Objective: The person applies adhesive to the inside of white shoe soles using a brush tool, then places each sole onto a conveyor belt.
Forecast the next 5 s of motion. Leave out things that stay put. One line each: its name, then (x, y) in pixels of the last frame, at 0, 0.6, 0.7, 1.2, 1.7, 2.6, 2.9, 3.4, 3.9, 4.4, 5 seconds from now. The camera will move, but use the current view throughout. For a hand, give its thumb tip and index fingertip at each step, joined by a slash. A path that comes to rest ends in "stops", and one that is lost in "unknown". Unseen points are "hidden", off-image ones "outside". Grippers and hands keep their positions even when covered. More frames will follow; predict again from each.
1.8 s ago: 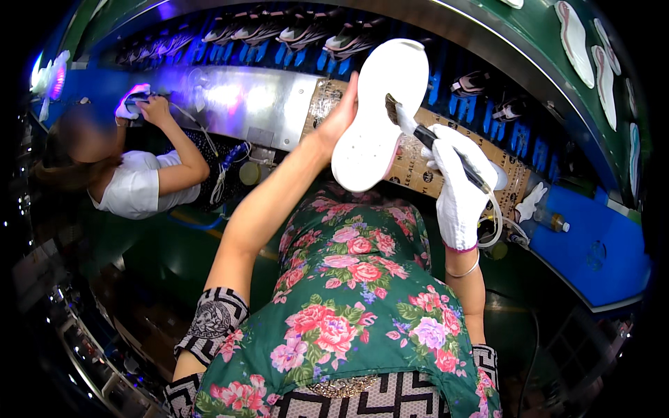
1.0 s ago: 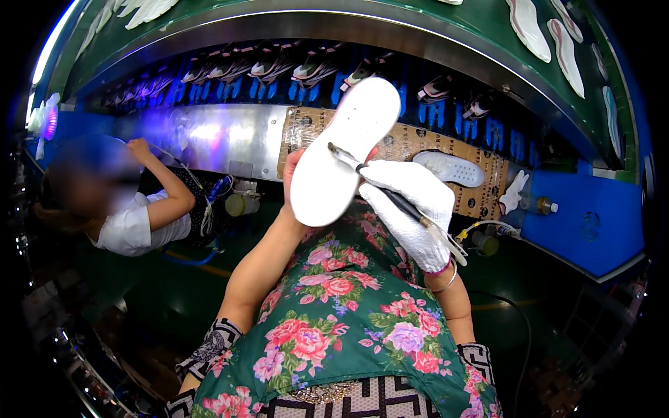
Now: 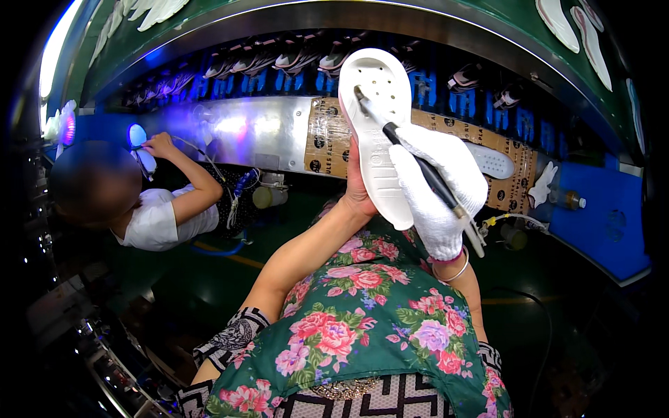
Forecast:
glue brush with tube: (395, 136) (381, 161) (388, 148) (369, 186) (375, 186) (366, 211) (363, 207) (370, 186) (421, 130) (442, 170) (429, 166)
white sole with pink trim: (380, 136) (363, 114) (357, 113) (354, 103) (366, 101) (421, 127) (421, 133) (399, 101) (388, 123) outside outside
left hand: (344, 131)/(397, 117) (321, 120)/(391, 105) (318, 114)/(389, 101) (305, 107)/(387, 94) (310, 97)/(392, 95) (337, 89)/(409, 104) (350, 89)/(413, 109) (333, 79)/(396, 84) (344, 104)/(393, 108) outside outside
right hand: (390, 168)/(398, 143) (387, 179)/(387, 159) (391, 176)/(390, 160) (382, 199)/(375, 180) (380, 205)/(379, 188) (376, 229)/(366, 215) (373, 227)/(362, 213) (377, 203)/(377, 186) (418, 143)/(422, 127) (450, 174)/(449, 161) (436, 168)/(434, 157)

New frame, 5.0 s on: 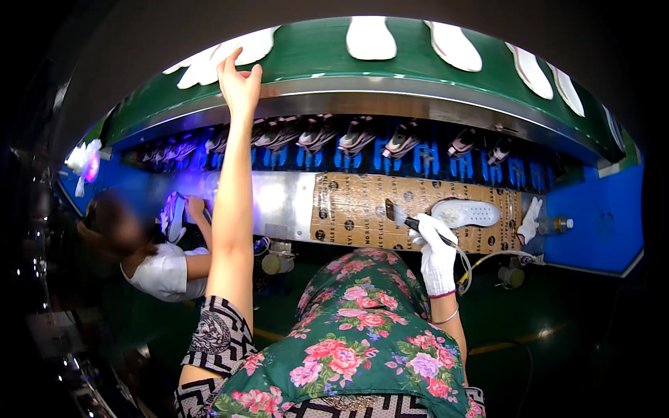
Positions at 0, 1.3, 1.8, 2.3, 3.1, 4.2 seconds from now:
glue brush with tube: (416, 225) (391, 217) (365, 223) (364, 210) (356, 216) (338, 249)
white sole with pink trim: (251, 46) (307, 243) (353, 253) (353, 229) (352, 227) (317, 189)
left hand: (259, 69)/(250, 54) (275, 188)/(287, 185) (309, 234)/(364, 232) (312, 218)/(376, 207) (321, 214)/(369, 201) (281, 189)/(348, 187)
right hand: (422, 225)/(420, 216) (401, 223)/(398, 209) (374, 233)/(375, 221) (372, 223)/(373, 206) (368, 236)/(360, 225) (349, 260)/(341, 249)

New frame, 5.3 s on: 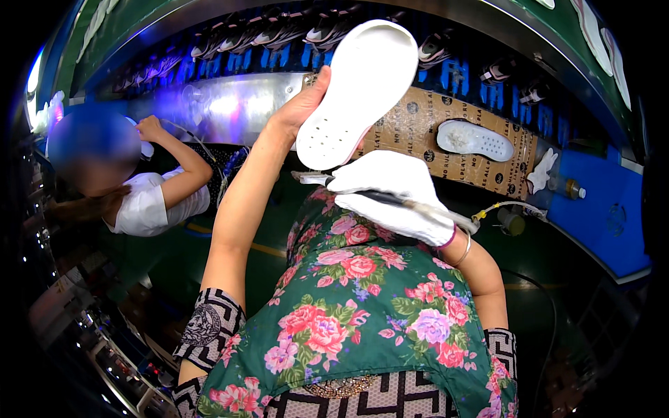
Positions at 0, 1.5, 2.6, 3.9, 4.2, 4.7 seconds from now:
glue brush with tube: (339, 185) (377, 153) (385, 128) (368, 114) (358, 125) (368, 138)
white sole with pink trim: (358, 96) (363, 101) (355, 114) (360, 92) (344, 80) (340, 77)
left hand: (317, 62)/(368, 81) (361, 63)/(378, 86) (314, 115)/(369, 90) (314, 92)/(378, 77) (300, 85)/(371, 70) (287, 78)/(363, 60)
right hand: (349, 196)/(340, 183) (383, 164)/(383, 148) (392, 147)/(395, 126) (373, 151)/(372, 109) (373, 149)/(369, 128) (368, 166)/(367, 145)

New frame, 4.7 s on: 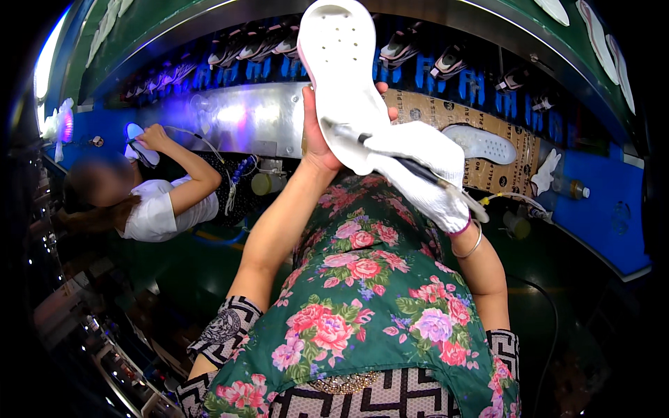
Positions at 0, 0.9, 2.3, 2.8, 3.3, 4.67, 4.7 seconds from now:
glue brush with tube: (370, 142) (352, 179) (407, 90) (451, 143) (419, 150) (365, 130) (366, 130)
white sole with pink trim: (343, 86) (391, 86) (372, 115) (327, 0) outside stops
white sole with pink trim: hidden hidden hidden outside outside (341, 176) (338, 171)
left hand: (293, 87)/(364, 68) (316, 70)/(387, 73) (331, 98)/(379, 97) (255, 15)/outside outside (314, 145)/(376, 156) (310, 143)/(374, 153)
right hand: (370, 169)/(369, 148) (362, 201)/(348, 192) (408, 110)/(407, 96) (461, 147)/(460, 134) (425, 150)/(426, 141) (376, 141)/(375, 126) (376, 141)/(375, 125)

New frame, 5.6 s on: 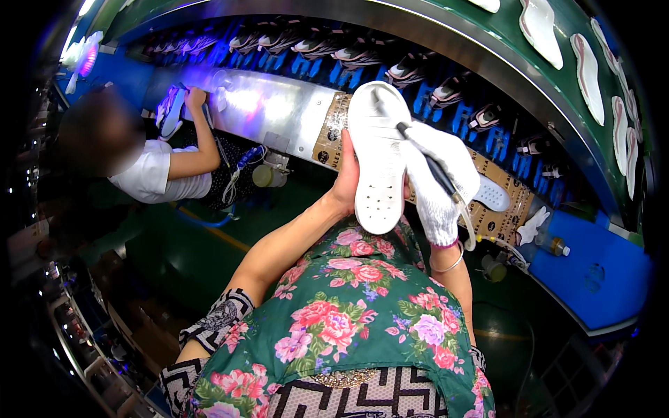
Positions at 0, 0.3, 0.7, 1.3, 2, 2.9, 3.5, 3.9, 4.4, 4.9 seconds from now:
glue brush with tube: (406, 132) (374, 152) (379, 151) (351, 178) (360, 187) (370, 180) (379, 171) (408, 165) (438, 173) (435, 169)
white sole with pink trim: (378, 157) (369, 145) (360, 130) (340, 108) (369, 101) (394, 140) (391, 135) (395, 116) (373, 120) (406, 129)
left hand: (339, 124)/(399, 125) (330, 115)/(388, 115) (302, 106)/(376, 101) (286, 97)/(364, 98) (321, 69)/(390, 93) (407, 114)/(405, 129) (420, 113)/(396, 126) (390, 78)/(408, 99) (374, 130)/(388, 129) (382, 112)/(404, 117)
right hand: (401, 157)/(409, 136) (382, 172)/(384, 153) (380, 173)/(382, 157) (360, 192)/(356, 178) (368, 199)/(366, 183) (370, 200)/(369, 183) (374, 195)/(374, 181) (411, 174)/(415, 161) (425, 166)/(428, 159) (426, 169)/(435, 151)

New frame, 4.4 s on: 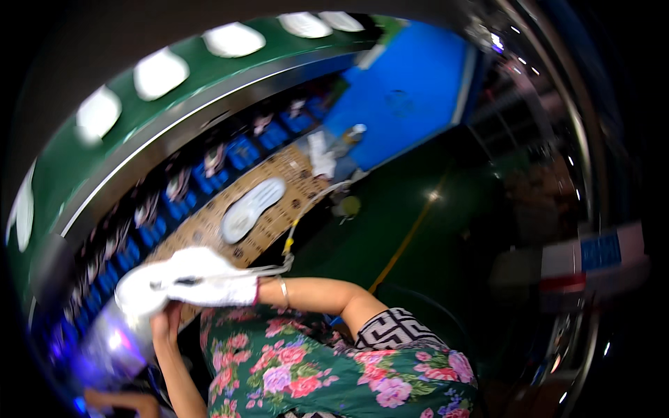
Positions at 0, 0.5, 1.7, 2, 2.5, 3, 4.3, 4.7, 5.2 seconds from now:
glue brush with tube: (183, 281) (185, 274) (156, 294) (156, 297) (160, 284) (167, 315) (169, 315) (171, 330) (163, 258)
white sole with pink trim: (141, 291) (151, 269) (167, 272) (159, 269) (143, 272) (134, 268) (152, 250) (141, 252) (154, 261)
left hand: (155, 286)/(161, 270) (143, 272)/(156, 253) (153, 286)/(171, 251) (150, 285)/(169, 249) (126, 287)/(149, 249) (118, 286)/(146, 246) (106, 274)/(149, 239) (99, 275)/(134, 237) (121, 273)/(148, 244)
right hand: (170, 293)/(170, 282) (181, 284)/(171, 267) (175, 303)/(158, 290) (172, 303)/(158, 290) (177, 302)/(163, 292) (181, 321)/(166, 316) (186, 327)/(173, 325) (184, 333)/(173, 328) (171, 266)/(162, 256)

